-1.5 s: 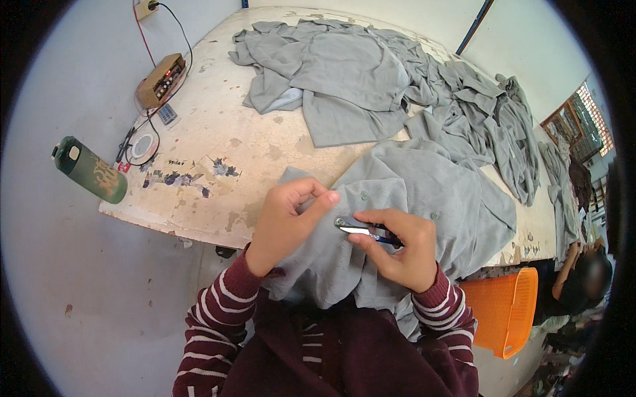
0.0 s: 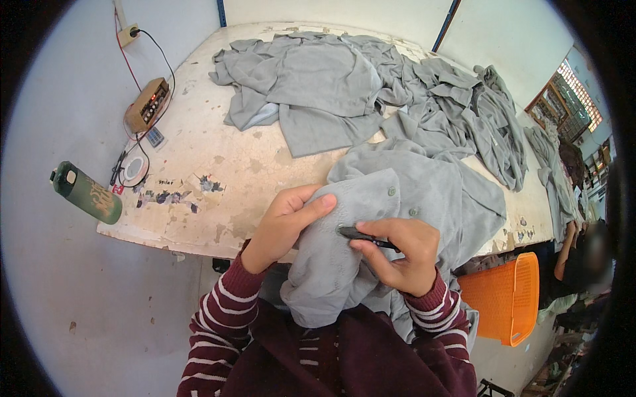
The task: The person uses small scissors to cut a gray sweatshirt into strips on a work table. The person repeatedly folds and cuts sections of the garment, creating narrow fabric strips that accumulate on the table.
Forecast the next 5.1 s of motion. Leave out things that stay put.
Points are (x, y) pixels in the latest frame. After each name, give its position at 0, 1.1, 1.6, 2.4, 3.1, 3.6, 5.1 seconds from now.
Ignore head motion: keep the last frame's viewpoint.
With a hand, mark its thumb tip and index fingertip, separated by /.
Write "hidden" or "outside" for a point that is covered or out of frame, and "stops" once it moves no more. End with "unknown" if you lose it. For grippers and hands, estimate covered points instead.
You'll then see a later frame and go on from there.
small thread snips: (370, 238) (523, 372) (483, 225) (532, 134) (547, 55) hidden (364, 245)
gray buttoned shirt: (397, 203) (472, 332) (450, 294) stops
gray buttoned shirt: (313, 77) (317, 72) (324, 69) (323, 160) (375, 157) (365, 80) (343, 117)
left hand: (329, 199)/(342, 203) (316, 119)/(320, 113) (316, 116)/(317, 109) (247, 110)/(247, 93) (267, 43)/(285, 30) (253, 151)/(253, 135) (304, 228)/(313, 209)
right hand: (360, 244)/(367, 227) (510, 371)/(516, 367) (469, 225)/(471, 219) (435, 142)/(430, 141) (540, 55)/(536, 53) (505, 155)/(503, 155) (351, 254)/(351, 222)

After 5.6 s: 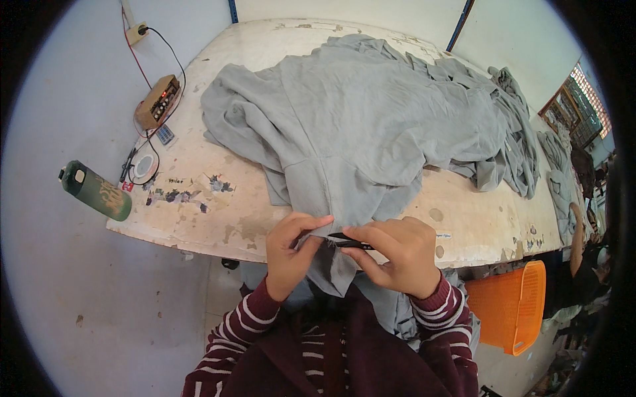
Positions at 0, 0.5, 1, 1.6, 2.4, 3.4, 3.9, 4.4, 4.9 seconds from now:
small thread snips: (352, 242) (346, 237) (381, 238) (392, 235) hidden (403, 253) (415, 239) (401, 263) (396, 255)
gray buttoned shirt: (343, 119) (345, 120) (340, 120) (346, 121) (337, 157) (345, 154) (346, 153) (343, 156) (341, 155)
left hand: (316, 236)/(326, 217) (322, 236)/(329, 218) (324, 233)/(329, 218) (336, 222)/(336, 228) (90, 176)/(93, 159) (376, 243)/(365, 180) (378, 248)/(387, 215) (346, 242)/(367, 227) (344, 245)/(370, 233)
right hand: (351, 251)/(351, 233) (358, 247)/(357, 230) (361, 243)/(362, 222) (371, 240)/(376, 212) (476, 158)/(493, 141) (380, 246)/(388, 234) (387, 239)/(396, 228) (375, 263)/(384, 241) (395, 265)/(400, 250)

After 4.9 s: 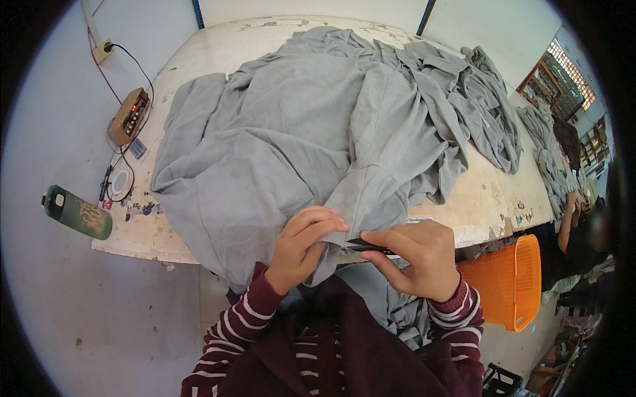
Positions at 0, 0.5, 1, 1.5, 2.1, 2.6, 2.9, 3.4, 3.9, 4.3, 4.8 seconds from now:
small thread snips: (370, 246) (367, 247) (379, 238) (398, 214) (409, 208) (415, 205) (411, 198) (405, 184) (352, 187) (334, 219) (345, 219)
gray buttoned shirt: (303, 149) (303, 152) (303, 149) (302, 155) (303, 158) (299, 155) (304, 155) (308, 136) (299, 138) stops
left hand: (317, 240)/(342, 226) (320, 240)/(343, 226) (332, 240)/(345, 219) (304, 216)/(320, 227) (306, 229)/(311, 214) (229, 262)/(225, 244) (148, 141)/(145, 136) (291, 202)/(292, 186) (272, 204)/(287, 207) (285, 220)/(294, 219) (293, 226)/(295, 221)
right hand: (371, 256)/(373, 240) (370, 257)/(371, 241) (351, 237)/(359, 221) (374, 233)/(378, 196) (467, 164)/(464, 153) (415, 208)/(406, 186) (507, 156)/(507, 146) (392, 185)/(383, 160) (325, 197)/(324, 179) (322, 229)/(328, 208) (331, 224)/(337, 210)

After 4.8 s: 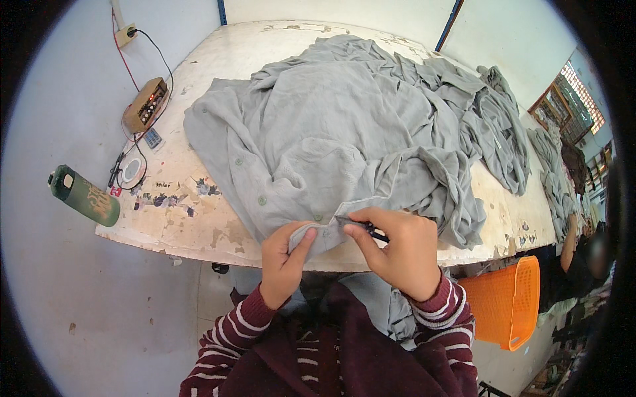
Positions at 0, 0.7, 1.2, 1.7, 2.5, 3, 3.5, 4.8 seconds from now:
small thread snips: (365, 228) (353, 232) (340, 243) (368, 230) (365, 236) (432, 196) (386, 186) (365, 178)
gray buttoned shirt: (326, 147) (323, 146) (326, 146) (325, 147) (324, 148) (328, 152) (326, 150) (307, 150)
left hand: (311, 231)/(313, 226) (303, 222)/(317, 229) (298, 223)/(313, 228) (292, 223)/(307, 227) (298, 232)/(311, 236) (174, 192)/(182, 189) (283, 173)/(287, 166) (267, 204)/(265, 193)
right hand: (350, 231)/(357, 218) (339, 238)/(344, 222) (333, 241)/(324, 220) (342, 229)/(347, 206) (335, 241)/(336, 222) (413, 184)/(422, 168) (371, 184)/(371, 168) (346, 176)/(353, 160)

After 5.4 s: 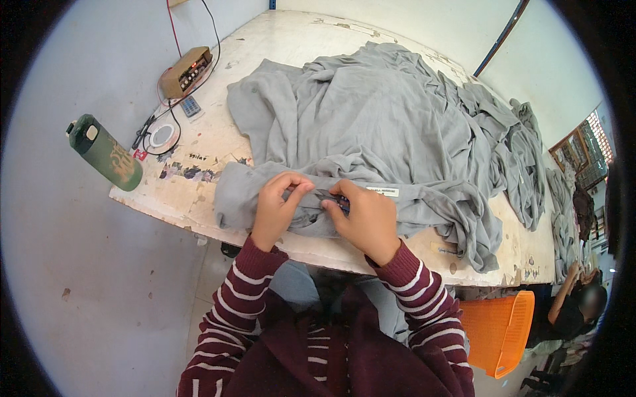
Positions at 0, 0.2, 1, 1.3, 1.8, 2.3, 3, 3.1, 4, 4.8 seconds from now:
small thread snips: (337, 200) (340, 201) (420, 206) (353, 207) (313, 192) (454, 216) (445, 256) (435, 257) (445, 241) (417, 242)
gray buttoned shirt: (356, 154) (354, 154) (366, 153) (364, 152) (362, 151) (373, 155) (393, 162) (393, 162) (394, 158) (387, 155)
left hand: (308, 185)/(306, 186) (308, 186)/(305, 185) (285, 175)/(282, 164) (299, 178)/(296, 179) (295, 176)/(293, 178) (330, 191)/(332, 175) (409, 197)/(412, 206) (409, 197)/(412, 206) (408, 195)/(413, 205) (414, 199)/(415, 217)
right hand: (328, 204)/(335, 194) (331, 202)/(340, 191) (407, 208)/(413, 195) (340, 215)/(347, 196) (309, 196)/(316, 187) (442, 206)/(449, 196) (422, 246)/(430, 219) (419, 250)/(425, 223) (429, 237)/(435, 228) (414, 238)/(412, 221)

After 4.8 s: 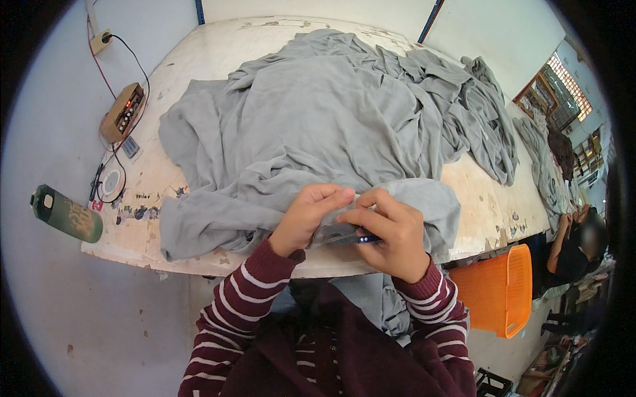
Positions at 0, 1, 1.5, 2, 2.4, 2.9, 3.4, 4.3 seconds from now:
small thread snips: (360, 237) (398, 219) (422, 187) (432, 212) (420, 205) (457, 184) (393, 265) (377, 269)
left hand: (348, 191)/(354, 210) (345, 188)/(354, 208) (293, 224)/(282, 211) (293, 235)/(270, 233) (273, 205)/(262, 212) (215, 169)/(210, 162) (331, 242)/(334, 228) (318, 250)/(310, 245)
right hand: (358, 233)/(347, 217) (371, 223)/(373, 199) (400, 196)/(401, 184) (408, 222)/(410, 209) (383, 207)/(394, 175) (434, 180)/(429, 182) (366, 263)/(380, 235) (358, 258)/(363, 251)

